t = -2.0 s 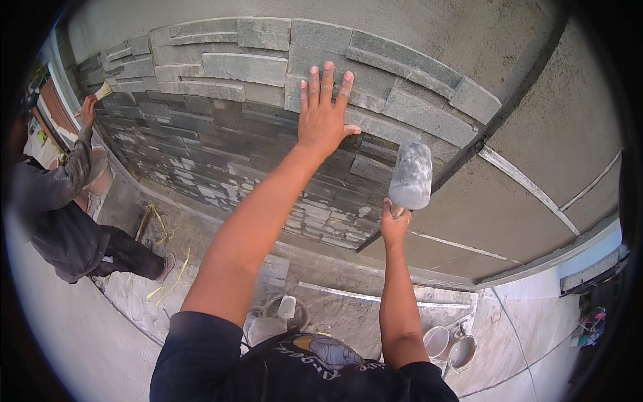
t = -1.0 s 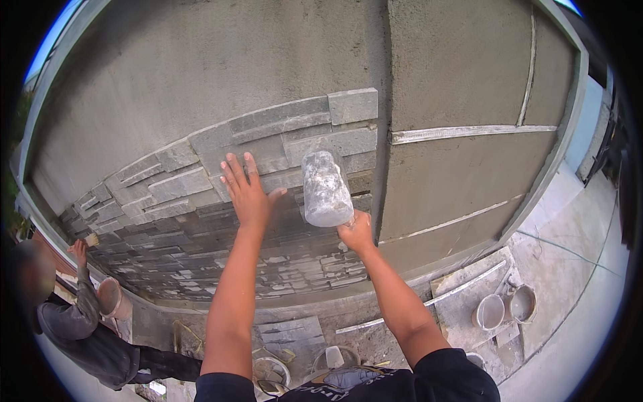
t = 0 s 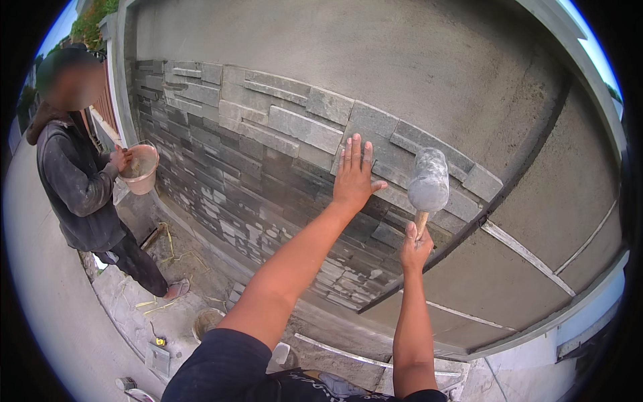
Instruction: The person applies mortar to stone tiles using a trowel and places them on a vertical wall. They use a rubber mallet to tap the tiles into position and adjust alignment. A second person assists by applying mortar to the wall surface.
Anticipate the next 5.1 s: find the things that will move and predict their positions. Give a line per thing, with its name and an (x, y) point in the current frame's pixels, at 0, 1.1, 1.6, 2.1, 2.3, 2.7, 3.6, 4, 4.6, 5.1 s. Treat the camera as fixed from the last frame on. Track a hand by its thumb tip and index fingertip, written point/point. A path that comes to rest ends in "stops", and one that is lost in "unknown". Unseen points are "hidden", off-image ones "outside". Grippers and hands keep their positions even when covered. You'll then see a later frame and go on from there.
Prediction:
rubber mallet with wooden handle: (426, 196) (434, 209) (363, 211) (335, 162) (342, 153) (342, 165) (409, 221) (416, 226) (341, 359) outside
left hand: (388, 185)/(371, 141) (393, 184)/(378, 142) (327, 142)/(282, 112) (315, 136)/(284, 113) (325, 139)/(285, 112) (320, 136)/(282, 111) (329, 131)/(279, 99) unknown
right hand: (414, 222)/(413, 234) (418, 239)/(417, 254) (375, 231)/(397, 232) (354, 173)/(384, 170) (355, 170)/(385, 169) (353, 184)/(382, 185) (386, 220)/(376, 232) (398, 231)/(382, 241) (327, 373)/(328, 382) outside

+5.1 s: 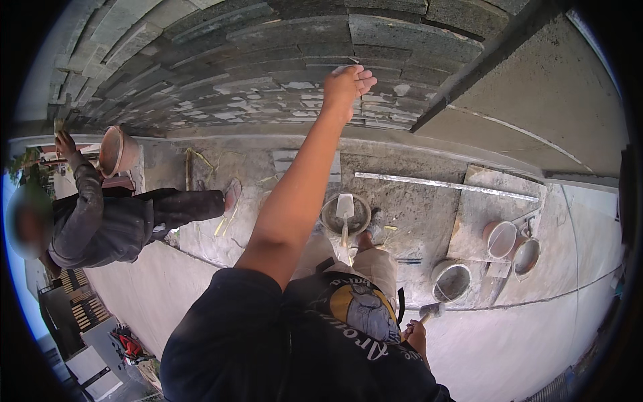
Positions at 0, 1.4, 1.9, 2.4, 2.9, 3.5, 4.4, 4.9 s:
rubber mallet with wooden handle: (425, 317) outside outside outside (156, 16) (372, 174) (385, 228) (395, 52)
small thin spacer strip: (353, 60) (220, 56) hidden hidden hidden hidden hidden hidden
left hand: (353, 61)/(360, 68) (222, 66)/(231, 66) (199, 27)/(208, 27) (188, 23)/(197, 21) (195, 15)/(197, 10) (165, 28)/(178, 37) (164, 24)/(118, 29) unknown
right hand: (412, 318)/(411, 322) outside outside outside (176, 13)/outside (359, 192)/(374, 190) (372, 242)/(383, 246) (351, 79)/(358, 85)

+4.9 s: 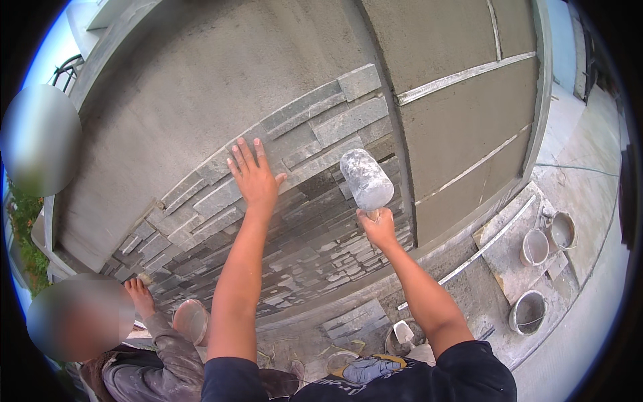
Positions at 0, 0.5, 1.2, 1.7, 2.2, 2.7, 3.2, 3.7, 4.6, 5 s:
rubber mallet with wooden handle: (369, 188) (365, 156) hidden hidden (451, 283) hidden hidden hidden hidden outside
left hand: (284, 176)/(255, 140) (291, 174)/(261, 138) (347, 296)/(339, 274) (346, 379)/(338, 382) (379, 342)/(368, 336) outside outside outside outside outside
right hand: (358, 212)/(363, 215) (356, 176)/(360, 185) (451, 335)/(456, 334) (436, 348)/(441, 346) (456, 290)/(455, 289) (445, 324)/(448, 324) (358, 356)/(362, 353) (313, 365)/(317, 364) (261, 401)/(264, 400) outside

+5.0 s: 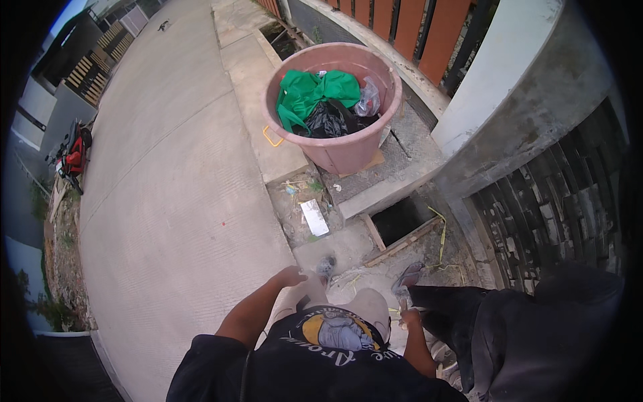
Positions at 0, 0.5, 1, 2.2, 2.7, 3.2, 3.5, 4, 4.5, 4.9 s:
rubber mallet with wooden handle: (403, 299) (408, 174) (379, 172) stops
square gray stone tile panel: (371, 358) (371, 358) (371, 358) (371, 358) (371, 358) (370, 352) (372, 363) (355, 380) (347, 369) (366, 368)
left hand: (317, 275)/(310, 266) (257, 293)/(249, 289) (258, 252)/(254, 245) (351, 308)/(361, 296) (365, 325)/(375, 317) (369, 339)/(373, 328) (369, 352)/(373, 343) (348, 372)/(353, 372) (362, 347)/(361, 337) (363, 360)/(360, 355)
right hand: (410, 312)/(411, 314) (393, 186)/(402, 188) (356, 194)/(363, 191) (295, 383)/(294, 380) (341, 360)/(341, 355) (336, 345)/(336, 339) (336, 350)/(336, 344) (342, 391)/(341, 380) (332, 385)/(335, 381) (345, 387)/(347, 380)

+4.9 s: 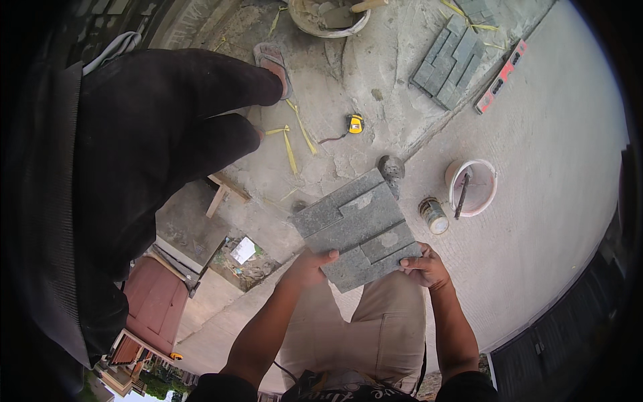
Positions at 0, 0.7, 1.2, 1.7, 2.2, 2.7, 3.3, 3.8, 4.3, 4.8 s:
square gray stone tile panel: (357, 229) (347, 252) (352, 265) (291, 268) (297, 276) (305, 278) hidden hidden hidden hidden
white bucket of mortar: (330, 13) (349, 35) (333, 78) (333, 178) (340, 172) stops
mortar-covered trowel with wooden handle: (352, 11) (352, 11) (352, 11) (352, 11) (352, 11) (352, 11) (370, 141) (377, 137) (378, 142) (370, 148)
left hand: (333, 250)/(339, 234) (352, 269)/(352, 273) (358, 286)/(354, 298) (290, 284)/(289, 279) (292, 293)/(295, 280) unknown
right hand: (404, 258)/(395, 246) (353, 18)/(349, 21) (362, 88)/(366, 91) (356, 198)/(356, 197) (299, 256)/(297, 247) (315, 302)/(302, 295) (351, 170)/(353, 162) (355, 176)/(357, 169) (359, 180)/(364, 175) (351, 182)/(354, 176)

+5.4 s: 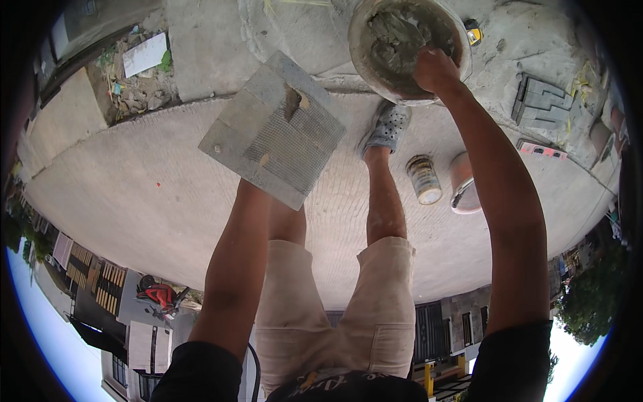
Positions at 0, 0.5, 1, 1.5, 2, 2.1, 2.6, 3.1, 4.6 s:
mortar-covered trowel with wooden handle: (419, 52) (408, 71) (414, 116) (479, 390) hidden hidden hidden hidden hidden
right hand: (418, 66)/(419, 61) (404, 78)/(405, 84) (420, 201)/(433, 171) (477, 389)/outside unknown

